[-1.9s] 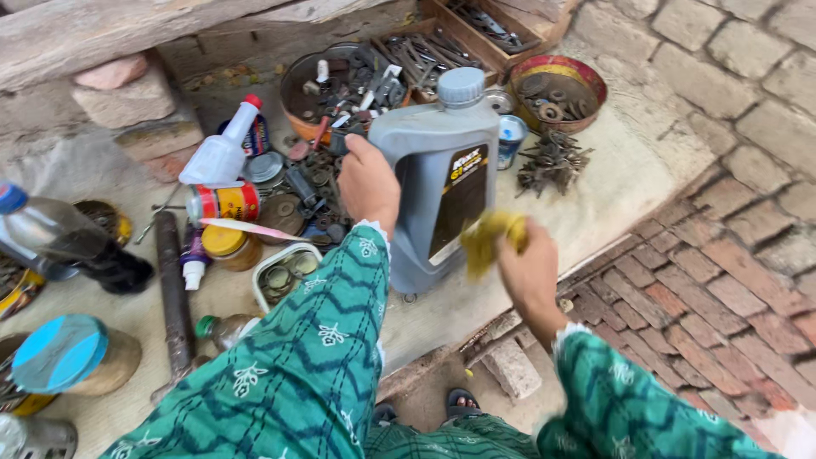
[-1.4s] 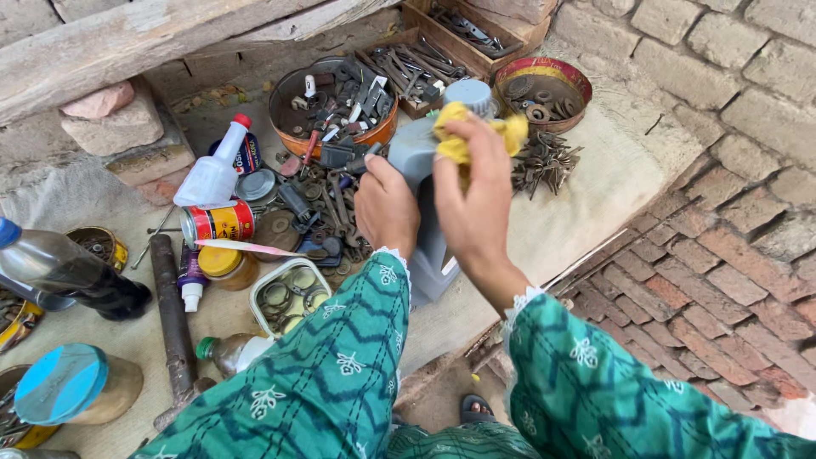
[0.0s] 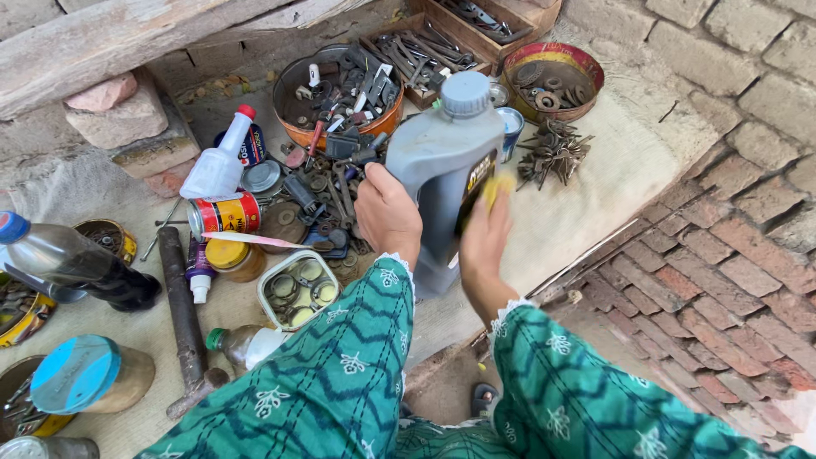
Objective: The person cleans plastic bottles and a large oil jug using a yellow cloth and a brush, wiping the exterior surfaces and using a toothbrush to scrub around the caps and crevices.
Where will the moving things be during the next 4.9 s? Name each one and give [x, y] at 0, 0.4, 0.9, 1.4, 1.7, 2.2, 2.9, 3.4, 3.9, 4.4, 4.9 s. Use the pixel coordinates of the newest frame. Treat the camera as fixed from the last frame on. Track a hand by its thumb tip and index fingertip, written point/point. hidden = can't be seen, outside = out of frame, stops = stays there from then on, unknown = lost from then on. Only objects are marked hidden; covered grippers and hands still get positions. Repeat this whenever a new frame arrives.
grey Kixx oil jug: [442, 181] [424, 170] [415, 168] [416, 174] [427, 176] [526, 143] [536, 203] [529, 205] [544, 199] [547, 190] [525, 217]
yellow cloth: [495, 189] [469, 151] [451, 147] [463, 131] [471, 234] [569, 172] [574, 218] [656, 162] [521, 172] [488, 151] [567, 134]
left hand: [369, 162]/[400, 187] [354, 155]/[380, 180] [336, 168]/[365, 184] [336, 171]/[372, 189] [347, 161]/[374, 179] [478, 114]/[513, 134] [511, 199]/[432, 216] [507, 199]/[435, 225] [498, 209]/[433, 227] [468, 207]/[435, 220] [455, 212]/[437, 222]
right hand: [485, 193]/[506, 179] [450, 195]/[479, 148] [432, 194]/[457, 132] [451, 171]/[474, 115] [455, 261]/[476, 209] [559, 187]/[560, 163] [610, 202]/[588, 214] [654, 150]/[652, 160] [526, 206]/[507, 191] [470, 177]/[458, 174] [549, 170]/[537, 148]

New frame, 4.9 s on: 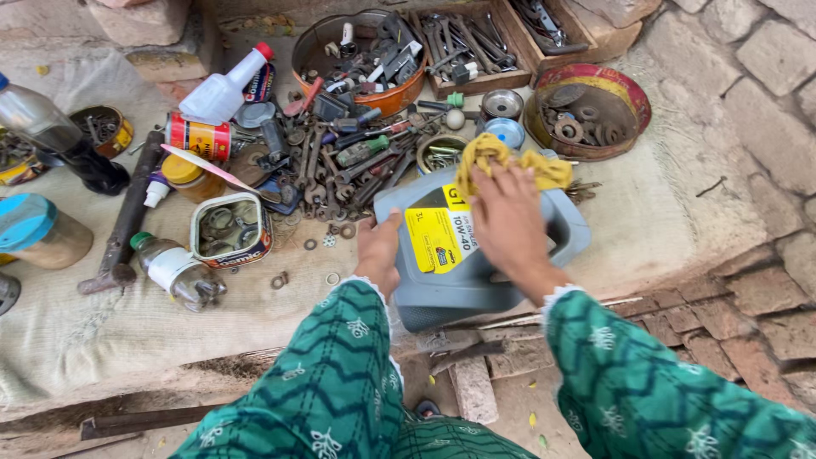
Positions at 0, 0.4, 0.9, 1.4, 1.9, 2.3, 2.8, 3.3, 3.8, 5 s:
grey Kixx oil jug: [472, 242] [472, 234] [454, 234] [456, 230] [432, 227] [353, 194] [311, 149] [354, 122] [420, 90] outside
yellow cloth: [510, 166] [452, 268] [521, 238] [455, 269] [508, 275] [360, 202] [397, 218] [446, 176] [564, 171] outside
left hand: [394, 211]/[383, 216] [386, 213]/[386, 226] [380, 209]/[374, 226] [382, 205]/[377, 232] [353, 212]/[370, 238] [325, 218]/[356, 239] [326, 215]/[362, 230] [328, 202]/[374, 205] [343, 173]/[394, 168] outside
right hand: [478, 199]/[474, 171] [434, 316]/[433, 270] [487, 262]/[506, 258] [433, 293]/[449, 283] [529, 257]/[505, 238] [362, 203]/[360, 200] [294, 253]/[408, 208] [381, 208]/[461, 171] [496, 196]/[555, 140] outside

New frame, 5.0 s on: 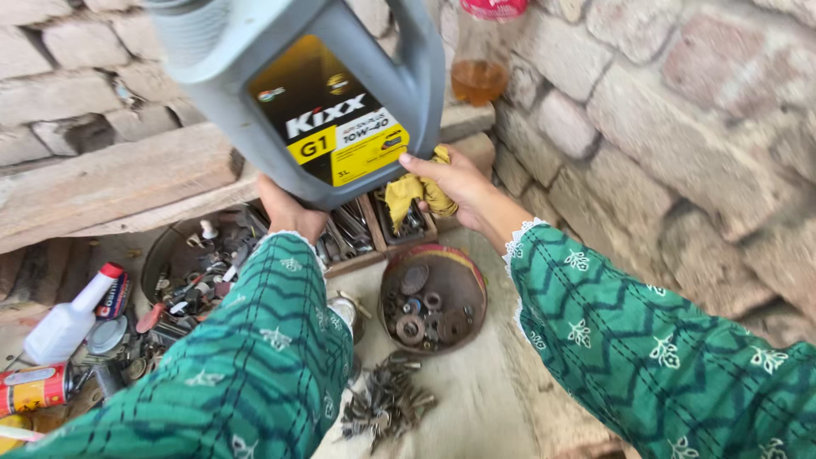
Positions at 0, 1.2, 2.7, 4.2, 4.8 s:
grey Kixx oil jug: [319, 89] [357, 36] [375, 54] stops
yellow cloth: [418, 191] [433, 118] [426, 191] outside outside
left hand: [259, 158]/[290, 141] [280, 101]/[303, 93] [327, 129]/[334, 137] outside outside
right hand: [403, 158]/[404, 158] [427, 94]/[454, 77] [421, 165]/[419, 170] outside outside

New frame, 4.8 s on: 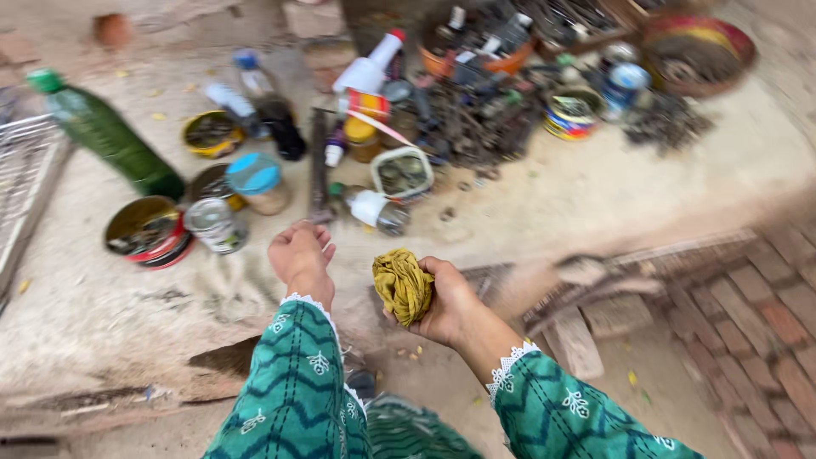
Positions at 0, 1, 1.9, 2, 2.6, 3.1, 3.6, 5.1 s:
yellow cloth: [403, 286] [237, 188] [511, 162] [554, 177] [669, 184] [657, 156] [635, 99] [710, 181]
large green plastic bottle: [112, 143] [11, 94] [425, 188] [470, 201] [598, 239] [571, 179] [540, 145] [645, 217]
left hand: [306, 221]/[309, 221] [92, 93]/[31, 81] [467, 210]/[455, 165] [506, 224]/[487, 165] [633, 268]/[581, 208] [598, 205]/[560, 140] [563, 184]/[525, 138] [651, 122]/[596, 164]
right hand: [416, 264]/[388, 269] [249, 167]/[230, 176] [488, 134]/[491, 141] [528, 157]/[531, 164] [643, 171]/[643, 180] [616, 133]/[608, 143] [589, 100]/[592, 106] [728, 133]/[670, 148]

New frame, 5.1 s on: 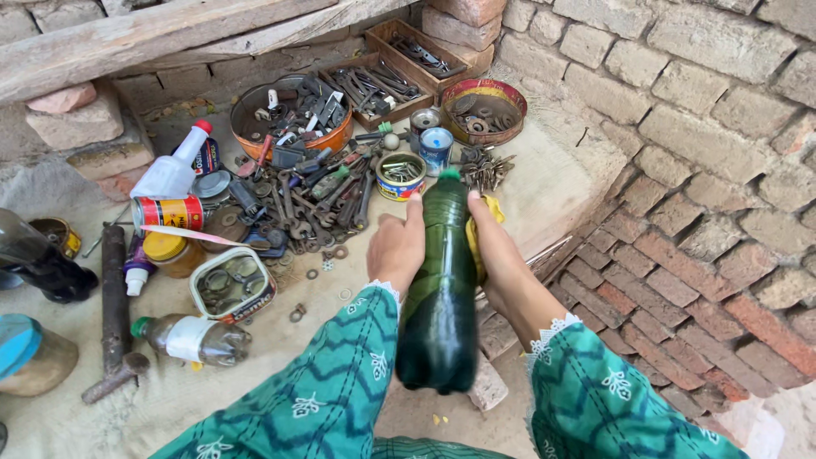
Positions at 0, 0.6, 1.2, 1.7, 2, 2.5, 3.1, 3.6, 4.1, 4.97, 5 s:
yellow cloth: [482, 233] [517, 252] [516, 237] [392, 194] [387, 166] [365, 154] [350, 153] [336, 161] [353, 209] [383, 189] [378, 190]
large green plastic bottle: [440, 283] [479, 294] [466, 253] [388, 226] [373, 212] [339, 182] [307, 173] [297, 160] [269, 169] [265, 188] [264, 187]
left hand: [423, 191]/[400, 232] [488, 210]/[446, 234] [439, 175]/[452, 194] [358, 155]/[373, 170] [330, 136]/[354, 147] [297, 125]/[325, 135] [259, 114]/[296, 125] [282, 126]/[296, 138] [239, 134]/[245, 162] [243, 153]/[242, 180] [237, 153]/[243, 179]
right hand: [478, 193]/[446, 210] [534, 196]/[485, 215] [485, 257]/[471, 244] [373, 242]/[407, 185] [343, 205]/[345, 187] [326, 175]/[331, 178] [317, 167]/[322, 174] [296, 194]/[332, 173] [362, 154]/[314, 174] [358, 163]/[362, 173] [357, 162]/[360, 174]

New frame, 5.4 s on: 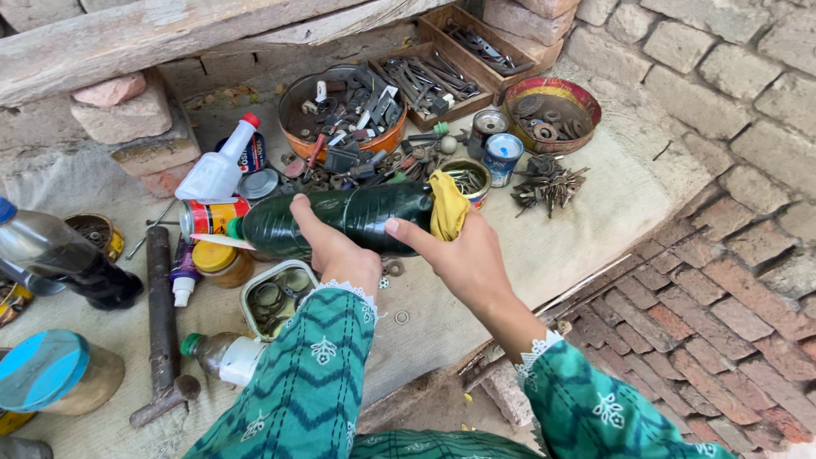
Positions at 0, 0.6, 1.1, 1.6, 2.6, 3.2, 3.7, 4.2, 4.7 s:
yellow cloth: [447, 205] [400, 234] [468, 205] [445, 226] [475, 278] [434, 218] [442, 216] [462, 245] [466, 246]
large green plastic bottle: [342, 219] [333, 220] [368, 222] [358, 228] [388, 199] [384, 203] [416, 224] [418, 226] [420, 220]
left hand: [300, 192]/[328, 205] [304, 197]/[337, 216] [320, 195]/[359, 203] [309, 213]/[355, 214] [384, 160]/[404, 164] [395, 165]/[391, 171] [408, 169]/[416, 186] [420, 177]/[415, 192] [428, 179]/[418, 188]
right hand: [394, 229]/[420, 221] [406, 239]/[421, 224] [416, 248]/[436, 202] [422, 249]/[459, 204] [457, 263]/[427, 251] [428, 239]/[456, 201] [445, 207]/[428, 214] [446, 217]/[429, 223] [451, 215]/[438, 217]

